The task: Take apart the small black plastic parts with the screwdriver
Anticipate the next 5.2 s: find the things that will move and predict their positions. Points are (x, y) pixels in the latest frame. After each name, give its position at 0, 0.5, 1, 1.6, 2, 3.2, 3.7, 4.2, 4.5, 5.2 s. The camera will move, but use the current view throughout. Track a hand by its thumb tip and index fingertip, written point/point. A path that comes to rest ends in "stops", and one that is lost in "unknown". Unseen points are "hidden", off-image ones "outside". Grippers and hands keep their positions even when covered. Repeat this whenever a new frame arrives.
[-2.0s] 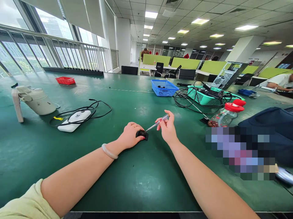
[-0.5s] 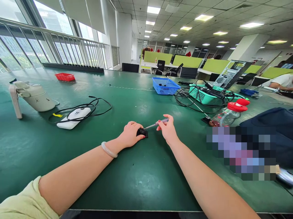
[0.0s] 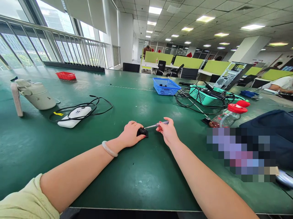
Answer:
clear-handled screwdriver: (157, 125) (158, 124) (158, 127) (153, 126) (155, 125) (154, 126) (161, 124) (157, 124) (162, 123) (165, 121)
left hand: (145, 136)/(144, 131) (147, 137)/(147, 130) (145, 152)/(151, 130) (141, 136)/(145, 130) (141, 136)/(145, 129) (141, 136)/(146, 130) (140, 132)/(149, 128) (142, 133)/(150, 132) (139, 129)/(148, 126) (149, 146)/(149, 132)
right hand: (159, 122)/(164, 118) (161, 121)/(164, 116) (159, 123)/(161, 115) (150, 126)/(151, 119) (154, 123)/(156, 117) (152, 125)/(154, 116) (159, 122)/(164, 113) (153, 123)/(155, 114) (160, 120)/(167, 112) (166, 117)/(173, 111)

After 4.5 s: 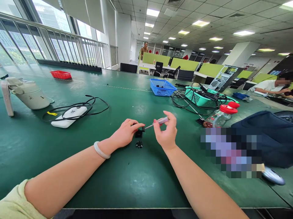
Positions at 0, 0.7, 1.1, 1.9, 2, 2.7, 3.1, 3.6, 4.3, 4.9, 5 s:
square black plastic housing: (139, 134) (138, 139) (110, 136) (66, 132) (67, 131) (68, 131) (68, 133) (64, 134) (64, 134) (66, 132) (66, 132)
flat black plastic frame: hidden hidden hidden (54, 136) (54, 135) hidden hidden (46, 138) (54, 134) hidden hidden
left hand: (135, 129)/(144, 126) (145, 146)/(146, 132) (129, 139)/(131, 137) (59, 135)/(54, 127) (55, 135)/(54, 130) (64, 126)/(63, 127) (64, 129)/(66, 126) (49, 136)/(44, 128) (61, 133)/(64, 125) (62, 132)/(67, 123) (64, 133)/(67, 123)
right hand: (155, 120)/(162, 112) (161, 118)/(169, 111) (160, 118)/(167, 112) (157, 119)/(162, 113) stops

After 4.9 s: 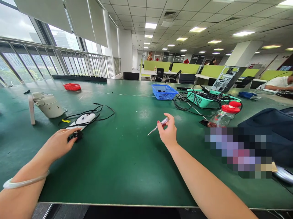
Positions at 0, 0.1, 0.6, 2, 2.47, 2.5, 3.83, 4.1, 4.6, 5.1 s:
clear-handled screwdriver: (158, 127) (158, 127) (159, 126) (158, 126) (158, 126) (157, 126) (149, 130) (149, 133) (148, 132) (142, 150)
square black plastic housing: (78, 136) (78, 136) (75, 135) (71, 140) (92, 134) (99, 134) (143, 134) stops
left hand: (76, 136)/(79, 128) (77, 137)/(79, 128) (76, 136)/(78, 128) (73, 140)/(75, 131) (92, 134)/(94, 130) (99, 135)/(101, 130) (143, 137)/(145, 132) (143, 137)/(145, 135) (143, 137)/(144, 134) (142, 138)/(144, 132)
right hand: (159, 122)/(163, 115) (158, 122)/(163, 115) (159, 122)/(163, 115) (158, 122)/(163, 115) (157, 122)/(160, 115) (156, 122)/(159, 116) (152, 130)/(148, 125) (149, 134)/(144, 133) (149, 132)/(145, 132) (139, 158)/(140, 159)

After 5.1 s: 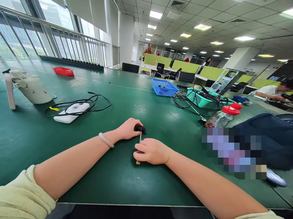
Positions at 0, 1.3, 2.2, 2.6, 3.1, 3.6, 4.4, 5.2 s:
clear-handled screwdriver: (140, 146) (162, 123) (156, 125) (155, 130) (149, 130) (163, 121) (166, 125) (166, 126)
square black plastic housing: (141, 130) (139, 129) (139, 134) (140, 134) (140, 133) (140, 134) (143, 135) (60, 131)
flat black plastic frame: hidden hidden (133, 131) (133, 131) (133, 131) (131, 124) hidden (57, 117)
left hand: (140, 133)/(142, 128) (140, 134)/(143, 127) (135, 137)/(143, 126) (136, 138)/(142, 127) (137, 137)/(143, 128) (132, 127)/(134, 121) (147, 138)/(146, 135) (63, 118)/(57, 116)
right hand: (137, 154)/(137, 155) (163, 119)/(168, 118) (153, 124)/(155, 119) (156, 129)/(157, 122) (147, 131)/(148, 126) (164, 120)/(167, 116) (167, 121)/(169, 117) (167, 121)/(169, 116)

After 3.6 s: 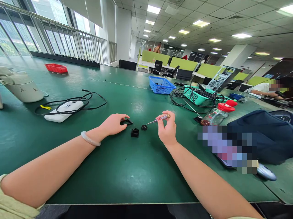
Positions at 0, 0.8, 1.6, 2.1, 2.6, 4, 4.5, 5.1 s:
clear-handled screwdriver: (158, 119) (161, 123) (160, 124) (160, 124) (160, 124) (160, 124) (160, 123) (152, 125)
square black plastic housing: (135, 133) (138, 134) (50, 131) (50, 131) (50, 131) (49, 130) (50, 132) (132, 126)
small round black plastic insert: (144, 128) hidden hidden (39, 123) (41, 127) hidden hidden hidden
flat black plastic frame: (126, 122) hidden (47, 116) (28, 138) hidden hidden hidden hidden
left hand: (127, 126)/(129, 119) (142, 136)/(141, 134) (53, 117)/(47, 115) (44, 123)/(44, 118) (44, 128)/(51, 120) (53, 129)/(54, 123) (54, 128)/(55, 126) (130, 129)/(137, 123)
right hand: (159, 118)/(162, 114) (161, 119)/(164, 115) (161, 119)/(164, 114) (161, 119)/(163, 115) (161, 119)/(163, 114) (160, 120)/(162, 115) (160, 120)/(162, 114) (150, 123)/(150, 115)

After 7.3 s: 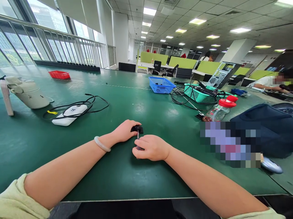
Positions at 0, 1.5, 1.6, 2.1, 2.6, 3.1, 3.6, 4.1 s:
clear-handled screwdriver: (138, 141) (150, 130) (150, 128) (153, 124) (152, 125) (153, 126) (156, 120) (157, 124)
flat black plastic frame: hidden (132, 131) (132, 131) (133, 132) (134, 131) (139, 127) (131, 124) hidden
left hand: (136, 133)/(142, 126) (135, 136)/(142, 123) (134, 135)/(142, 123) (136, 136)/(143, 122) (137, 137)/(145, 125) (134, 127)/(144, 123) (133, 127)/(133, 126) (146, 137)/(144, 129)
right hand: (137, 150)/(136, 152) (148, 129)/(148, 125) (148, 128)/(148, 123) (151, 121)/(154, 119) (151, 125)/(152, 121) (155, 124)/(155, 123) (155, 120)/(155, 118) (159, 118)/(160, 117)

